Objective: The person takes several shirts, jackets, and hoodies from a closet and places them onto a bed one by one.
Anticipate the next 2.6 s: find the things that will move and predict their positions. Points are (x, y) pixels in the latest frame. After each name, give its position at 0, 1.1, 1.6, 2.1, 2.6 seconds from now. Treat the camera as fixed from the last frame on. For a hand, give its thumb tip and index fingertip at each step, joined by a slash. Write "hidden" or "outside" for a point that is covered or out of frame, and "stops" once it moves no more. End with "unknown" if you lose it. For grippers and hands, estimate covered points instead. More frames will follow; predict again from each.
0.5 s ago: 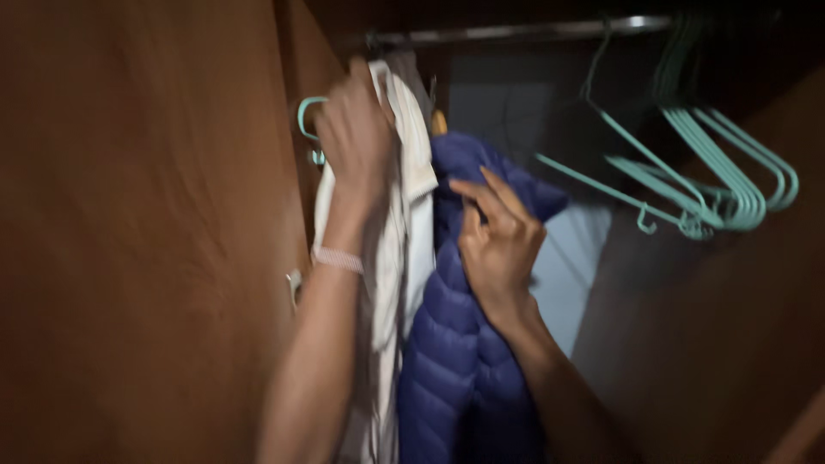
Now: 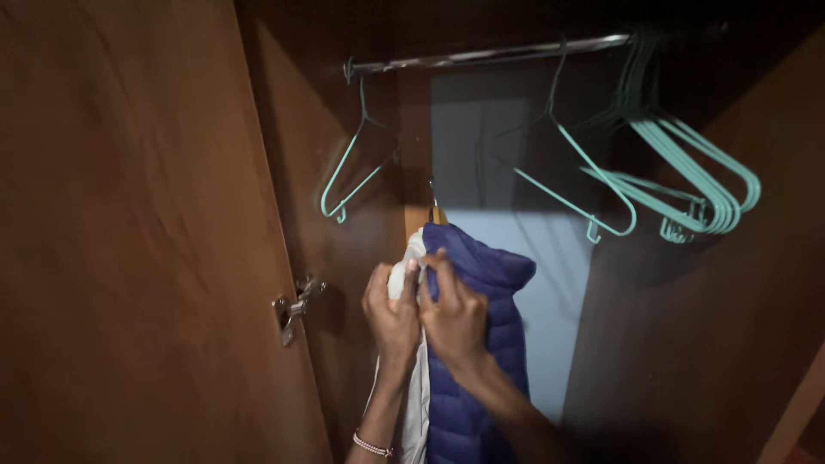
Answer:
navy puffer jacket on a wooden hanger: (477, 338) outside hidden hidden hidden
white garment on a black hanger: (410, 348) outside hidden hidden hidden
left hand: (411, 260)/(406, 277) outside unknown
right hand: (420, 274)/(433, 248) outside unknown

